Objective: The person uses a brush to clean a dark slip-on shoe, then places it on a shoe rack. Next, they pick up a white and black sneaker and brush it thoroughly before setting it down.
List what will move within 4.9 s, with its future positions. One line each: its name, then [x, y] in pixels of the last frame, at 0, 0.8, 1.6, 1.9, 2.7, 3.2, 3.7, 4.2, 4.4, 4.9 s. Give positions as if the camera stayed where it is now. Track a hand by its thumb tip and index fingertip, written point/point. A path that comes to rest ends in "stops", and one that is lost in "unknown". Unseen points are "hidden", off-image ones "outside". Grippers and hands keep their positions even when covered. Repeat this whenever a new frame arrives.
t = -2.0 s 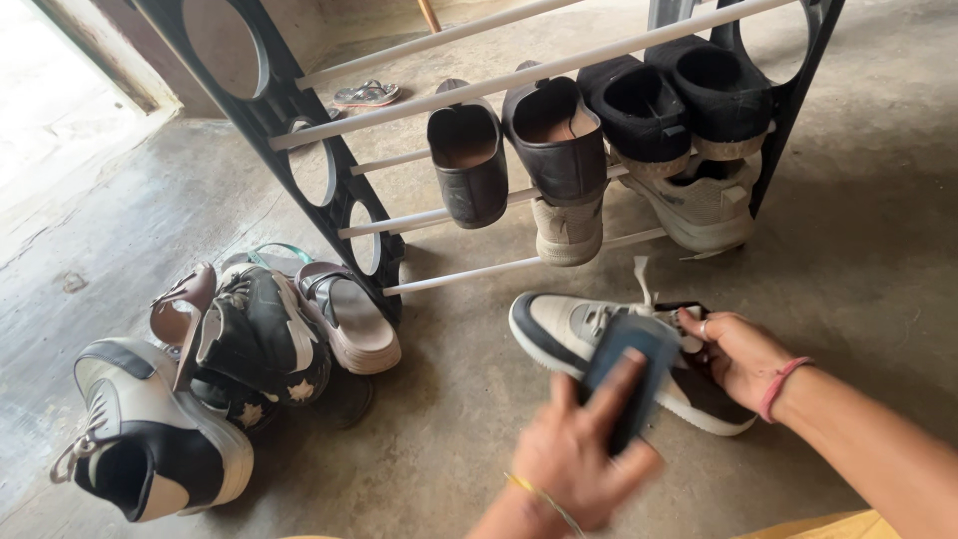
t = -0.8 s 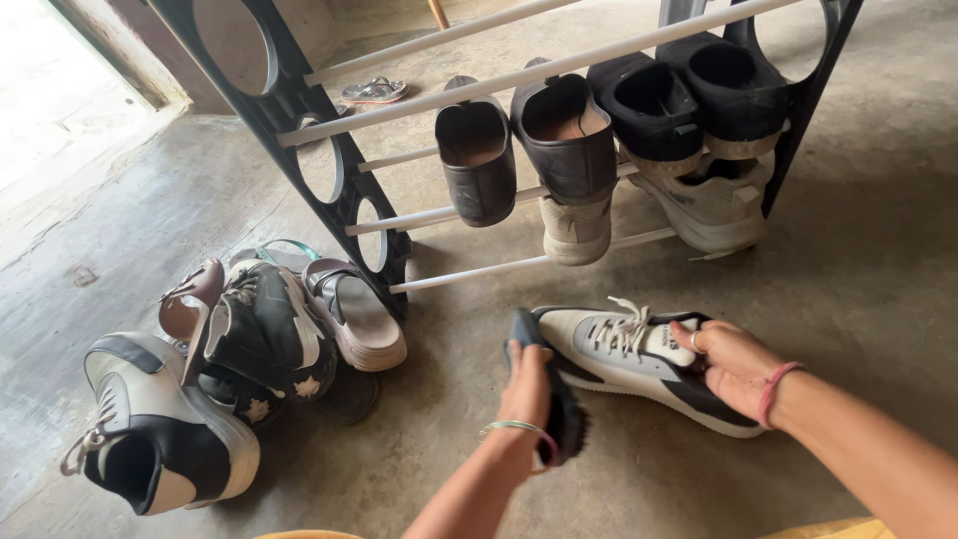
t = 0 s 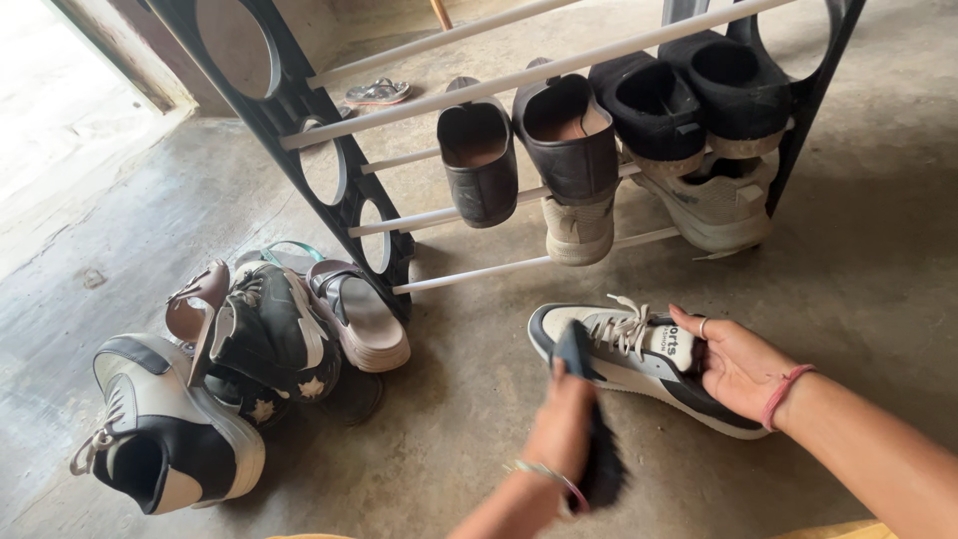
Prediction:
black shoe brush: [587, 416] [511, 368] [618, 333] [551, 345] [538, 383] [550, 384] [519, 368] [566, 352] [638, 352] [638, 355]
white and black sneaker: [648, 364] [633, 315] [630, 315] [639, 308] [647, 345] [643, 347] [626, 333] [621, 324] [619, 319] [612, 325]
left hand: [584, 378]/[593, 395] [522, 336]/[513, 313] [639, 390]/[610, 291] [584, 354]/[549, 280] [555, 363]/[518, 324] [566, 366]/[521, 332] [505, 340]/[513, 321] [576, 354]/[557, 306] [634, 423]/[622, 337] [641, 422]/[620, 332]
right hand: [674, 310]/[661, 319] [659, 389]/[631, 366] [637, 407]/[607, 385] [657, 383]/[624, 362] [684, 277]/[638, 307] [693, 375]/[699, 339] [671, 313]/[695, 330] [689, 264]/[713, 301] [694, 264]/[711, 292] [679, 285]/[696, 286]

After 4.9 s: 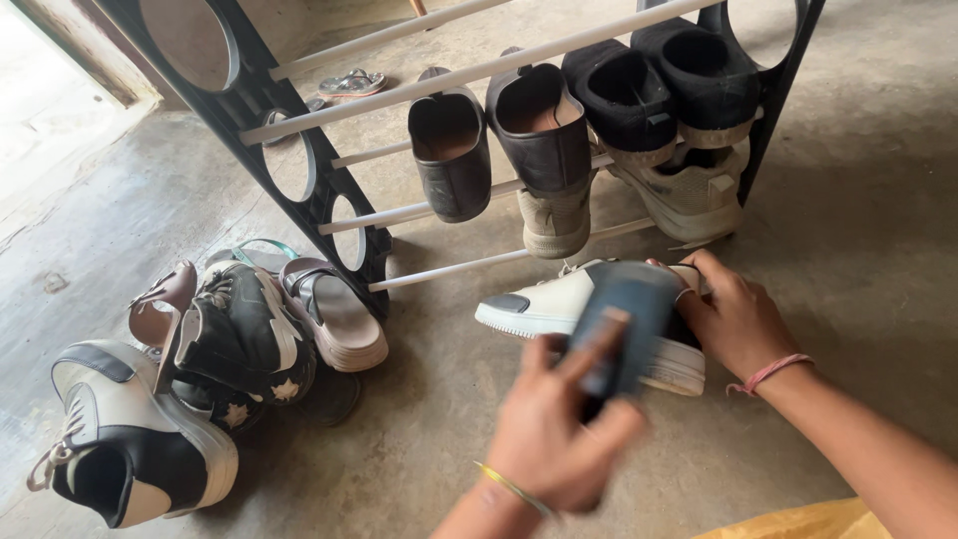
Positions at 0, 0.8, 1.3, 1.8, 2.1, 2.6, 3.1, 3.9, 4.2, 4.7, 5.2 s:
black shoe brush: [618, 352] [519, 341] [592, 343] [633, 387] [482, 367] [489, 364] [534, 357] [490, 379] [529, 362] [554, 362] [553, 374]
white and black sneaker: [594, 320] [605, 329] [602, 327] [607, 331] [614, 334] [618, 333] [612, 334] stops
left hand: [622, 419]/[601, 328] [540, 355]/[521, 297] [599, 414]/[584, 326] [629, 452]/[622, 354] [503, 346]/[474, 313] [511, 354]/[484, 316] [558, 381]/[532, 322] [516, 361]/[488, 326] [548, 381]/[522, 321] [572, 399]/[548, 336] [569, 404]/[546, 335]
right hand: [659, 279]/[676, 279] [659, 280]/[693, 309] [664, 279]/[696, 314] [665, 289]/[694, 307] [661, 290]/[687, 306] [665, 291]/[690, 307] [664, 290]/[686, 300] [654, 300]/[676, 282] [665, 290]/[686, 290] stops

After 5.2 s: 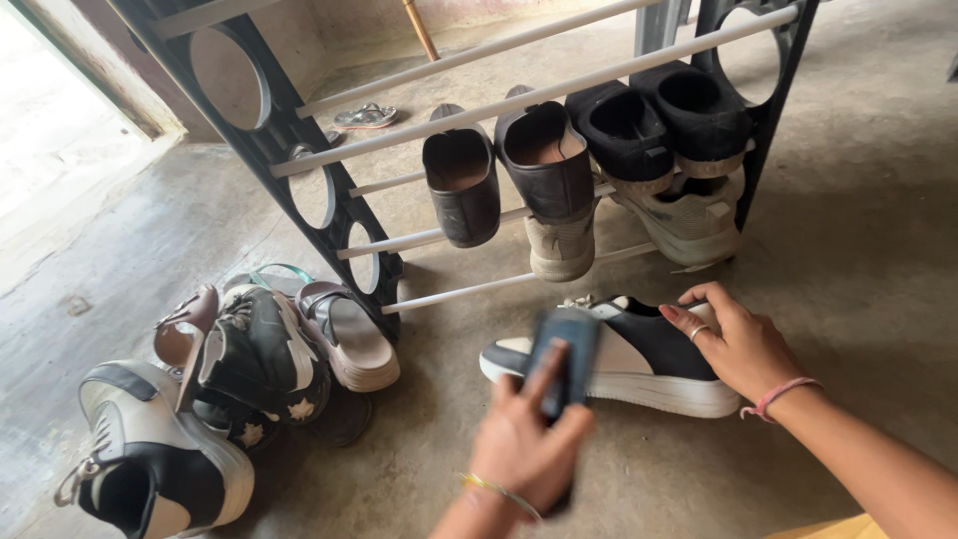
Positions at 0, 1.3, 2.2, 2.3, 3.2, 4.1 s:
black shoe brush: [560, 389] [504, 386] [523, 398] [538, 400] [528, 381] [511, 370]
white and black sneaker: [618, 356] [623, 349] [624, 363] [648, 346] [631, 323] [627, 305]
left hand: [575, 418]/[552, 351] [536, 373]/[501, 323] [534, 384]/[523, 339] [545, 386]/[538, 340] [537, 375]/[531, 323] [543, 360]/[509, 299]
right hand: [666, 312]/[688, 305] [670, 309]/[699, 317] [655, 363]/[653, 334] [663, 340]/[669, 317] [615, 348]/[605, 320] [626, 320]/[612, 288]

